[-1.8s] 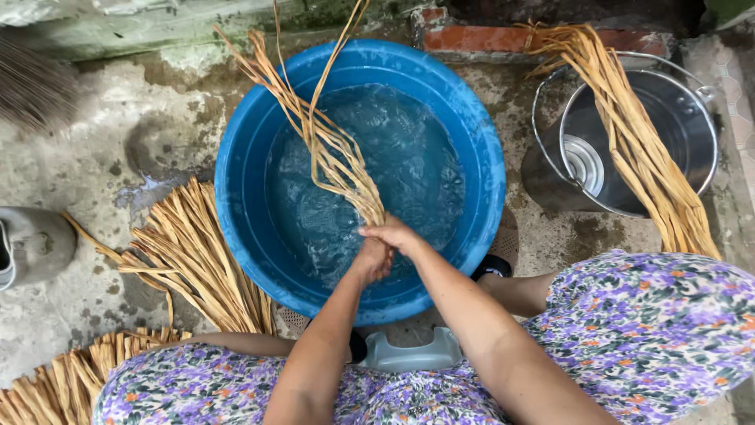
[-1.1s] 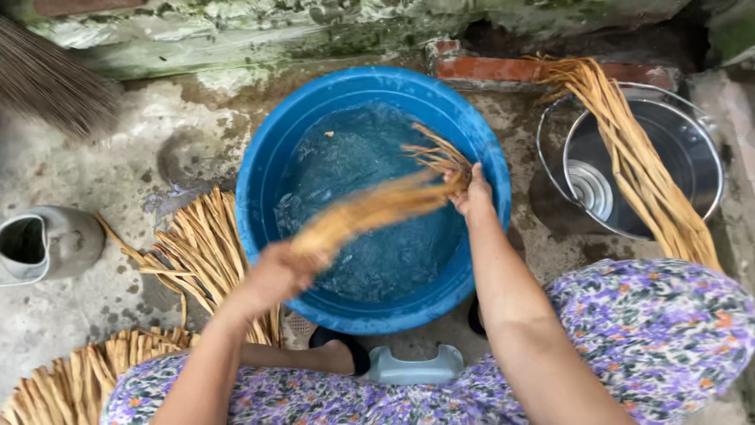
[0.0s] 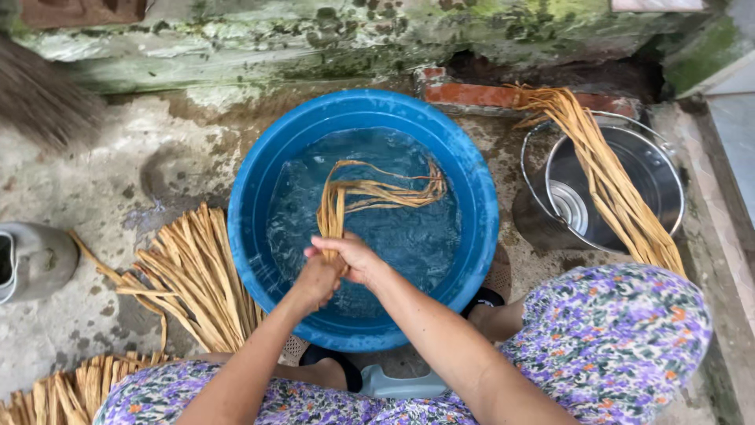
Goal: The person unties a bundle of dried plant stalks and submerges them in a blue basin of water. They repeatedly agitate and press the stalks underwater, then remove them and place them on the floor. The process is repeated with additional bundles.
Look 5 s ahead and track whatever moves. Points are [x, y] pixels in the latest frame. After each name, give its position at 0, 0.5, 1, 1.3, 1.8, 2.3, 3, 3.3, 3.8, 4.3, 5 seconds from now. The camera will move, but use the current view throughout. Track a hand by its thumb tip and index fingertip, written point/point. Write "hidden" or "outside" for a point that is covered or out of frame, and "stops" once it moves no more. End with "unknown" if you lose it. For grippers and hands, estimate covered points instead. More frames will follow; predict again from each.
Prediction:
bunch of dried tan stalks: [342, 195] [351, 199] [357, 217] [363, 228] [371, 219] [333, 172] [330, 207] [345, 215] [338, 214] [327, 157] [339, 187]
left hand: [344, 264]/[346, 269] [299, 237]/[295, 258] [379, 298]/[370, 320] [293, 272]/[294, 286] [380, 320]/[372, 330] [315, 261]/[295, 247] [392, 283]/[390, 283] [379, 267]/[380, 268] [345, 193]/[351, 201] [176, 77]/[194, 84] [374, 250]/[373, 257]
right hand: [320, 228]/[311, 239] [432, 190]/[415, 196] [347, 229]/[347, 239] [449, 183]/[442, 192] [365, 223]/[367, 232] [388, 216]/[406, 211] [352, 263]/[355, 262] [397, 248]/[400, 256] [373, 276]/[383, 265] [422, 234]/[431, 219] [402, 261]/[408, 264]

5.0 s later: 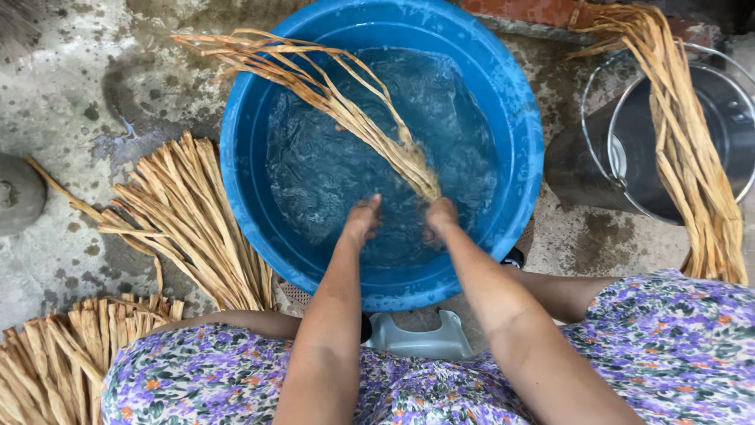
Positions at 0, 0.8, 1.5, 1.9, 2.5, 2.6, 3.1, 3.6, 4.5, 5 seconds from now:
bunch of dried tan stalks: [348, 114] [324, 137] [312, 120] [328, 121] [394, 148] [415, 113] [677, 123] [670, 152] [689, 148] [689, 148]
left hand: [385, 191]/[382, 197] [124, 33]/[148, 41] [355, 169]/[361, 181] [387, 169]/[389, 179] [245, 82]/[268, 89] [265, 51]/[286, 67] [474, 23]/[470, 12] [281, 46]/[283, 37] [174, 75]/[180, 69] [157, 84]/[166, 72]
right hand: [415, 204]/[421, 206] [455, 210]/[466, 199] [392, 217]/[396, 223] [382, 224]/[385, 220] [567, 197]/[573, 184] [616, 173]/[622, 155] [702, 228]/[716, 226] [682, 246]/[689, 241] [750, 260]/[714, 230] outside

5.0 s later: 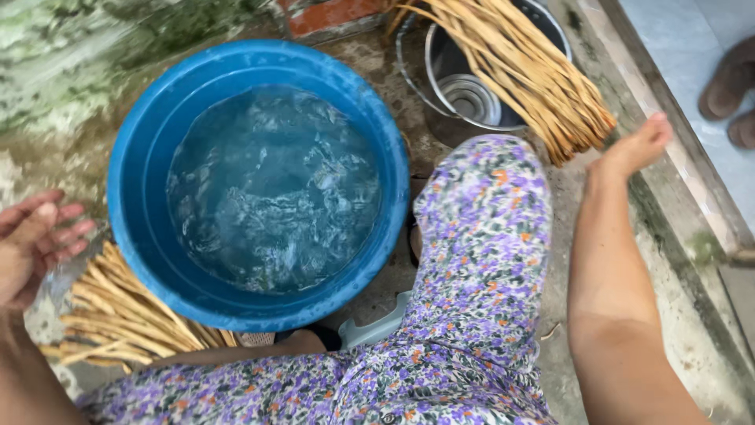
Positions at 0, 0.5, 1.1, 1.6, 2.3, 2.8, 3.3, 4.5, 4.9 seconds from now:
thin bunch of dried tan stalks: hidden hidden hidden [160, 348] [45, 397] outside [215, 195] [198, 193] [201, 170]
left hand: [50, 209]/[58, 196] outside [187, 333]/[180, 362] [190, 346]/[183, 352] [57, 391]/[47, 389] outside [227, 213]/[202, 198] [259, 225]/[281, 213] [251, 209]/[271, 197]
right hand: [671, 107]/[661, 111] [459, 65]/[448, 49] [442, 72]/[426, 61] [433, 78]/[416, 68] [394, 92]/[379, 78] [387, 108]/[376, 93] [395, 152]/[382, 135] [253, 246]/[256, 228] [257, 229]/[261, 217]

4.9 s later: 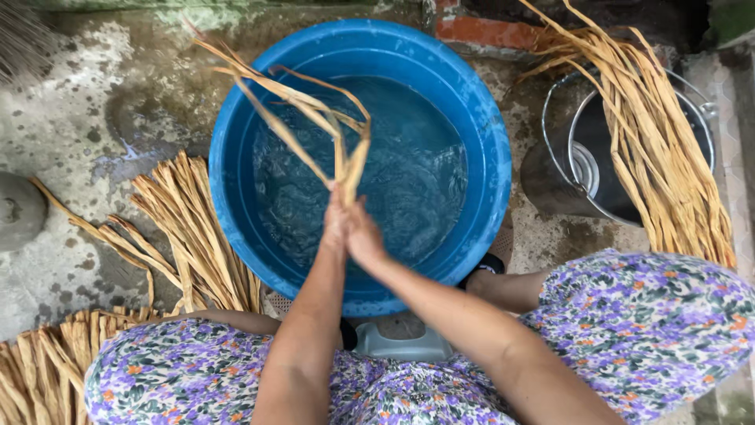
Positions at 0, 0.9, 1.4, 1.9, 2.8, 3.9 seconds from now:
thin bunch of dried tan stalks: [316, 124] [316, 116] [320, 139] [321, 145] [394, 169] [320, 162]
left hand: [344, 181]/[362, 176] [342, 188]/[351, 200] [346, 208]/[346, 208] [348, 220]/[346, 215] [386, 267]/[377, 276] [217, 217]/[226, 236]
right hand: [343, 203]/[348, 192] [345, 176]/[328, 159] unknown

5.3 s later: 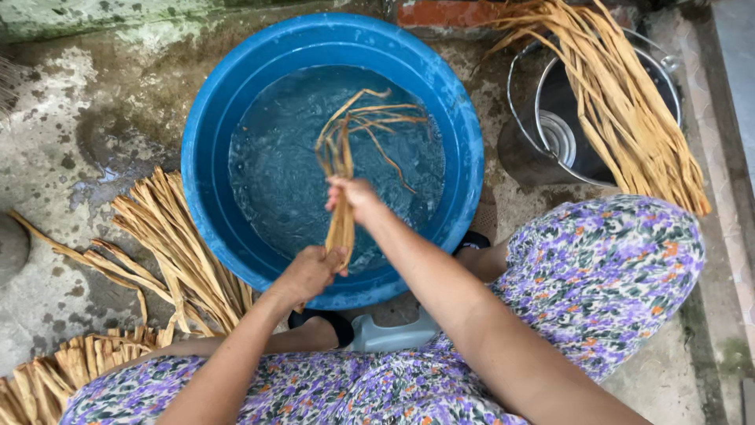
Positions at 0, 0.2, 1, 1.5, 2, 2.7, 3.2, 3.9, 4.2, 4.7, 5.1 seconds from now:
thin bunch of dried tan stalks: [339, 165] [370, 199] [357, 207] [311, 156] [294, 120] [318, 129] [365, 158] [335, 156] [377, 207] [317, 147] [346, 159]
left hand: [341, 250]/[340, 273] [307, 249]/[307, 277] [296, 252]/[301, 264] [332, 249]/[334, 252] [288, 176]/[294, 184] [336, 225]/[340, 230] [387, 258]/[376, 263] [337, 230]/[336, 253] [335, 262]/[332, 275] [321, 220]/[324, 245] [296, 225]/[297, 239]
right hand: [326, 173]/[327, 178] [414, 139]/[409, 150] [426, 140]/[421, 140] [295, 201]/[294, 200] [408, 113]/[388, 115] [393, 167]/[401, 167] [362, 171]/[361, 170] [294, 189]/[296, 195] [435, 127]/[420, 133] [291, 193]/[287, 193] [430, 122]/[412, 136]

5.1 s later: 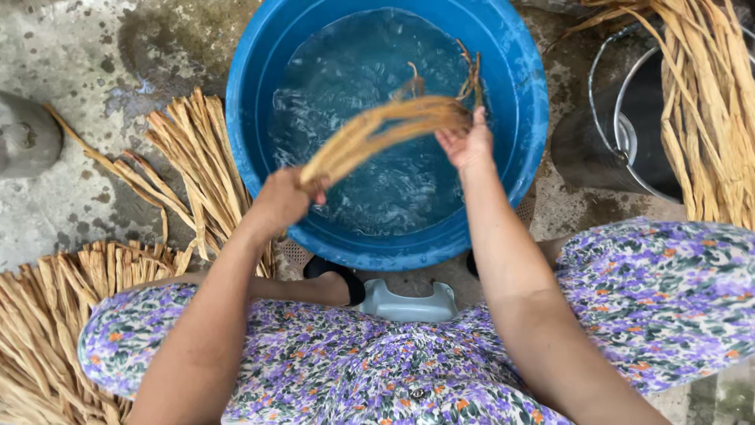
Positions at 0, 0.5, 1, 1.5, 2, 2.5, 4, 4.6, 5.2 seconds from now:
thin bunch of dried tan stalks: [389, 122] [424, 144] [372, 109] [376, 120] [375, 122] [379, 109] [374, 91] [351, 94] [587, 66]
left hand: [328, 179]/[326, 194] [388, 222]/[374, 252] [378, 176]/[379, 180] [371, 198]/[368, 203] [374, 212]/[368, 210] [352, 198]/[351, 199] [379, 181]/[371, 188] [371, 120]/[370, 126] outside
right hand: [484, 99]/[460, 111] [417, 105]/[409, 112] [371, 153]/[366, 153] [363, 199]/[363, 198] [366, 206]/[365, 201] [413, 152]/[413, 154] [380, 194]/[375, 187] [382, 194]/[379, 185] outside

